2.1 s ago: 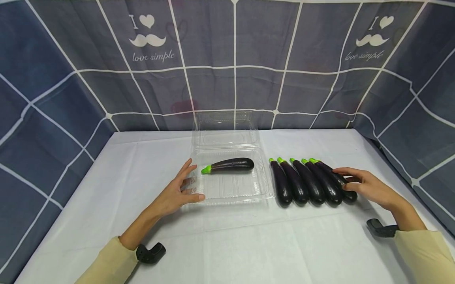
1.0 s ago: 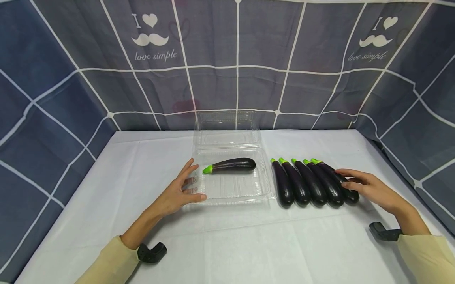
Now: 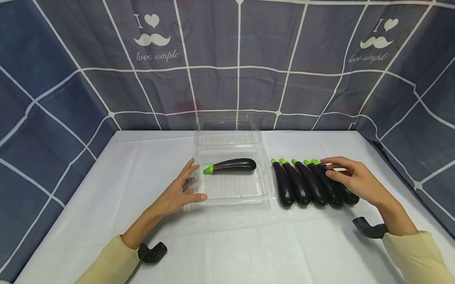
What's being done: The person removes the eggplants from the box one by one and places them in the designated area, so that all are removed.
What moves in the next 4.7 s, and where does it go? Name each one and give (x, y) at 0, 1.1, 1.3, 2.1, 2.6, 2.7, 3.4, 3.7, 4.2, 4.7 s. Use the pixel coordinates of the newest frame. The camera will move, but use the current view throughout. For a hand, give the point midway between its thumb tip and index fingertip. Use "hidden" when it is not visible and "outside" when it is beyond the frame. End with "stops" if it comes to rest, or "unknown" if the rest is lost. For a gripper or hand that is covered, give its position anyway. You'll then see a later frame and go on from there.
dark purple eggplant with green stem: (232, 165) (232, 165) (232, 165) (229, 165) (227, 173) (227, 174) (229, 179) (230, 175) (235, 166) (236, 167)
right hand: (325, 168) (252, 170) (243, 170) (232, 167) (228, 176) (228, 177) (225, 182) (226, 178) (229, 171) (230, 171)

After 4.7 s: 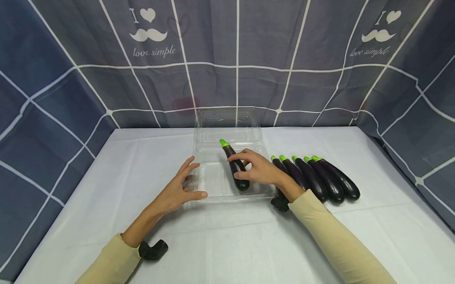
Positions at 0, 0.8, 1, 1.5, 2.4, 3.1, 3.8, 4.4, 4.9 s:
dark purple eggplant with green stem: (236, 165) (236, 163) (237, 160) (245, 160) (278, 166) (317, 166) (346, 167) (357, 171) (356, 174)
right hand: (229, 168) (230, 166) (232, 164) (240, 163) (274, 168) (314, 166) (345, 167) (357, 169) (356, 174)

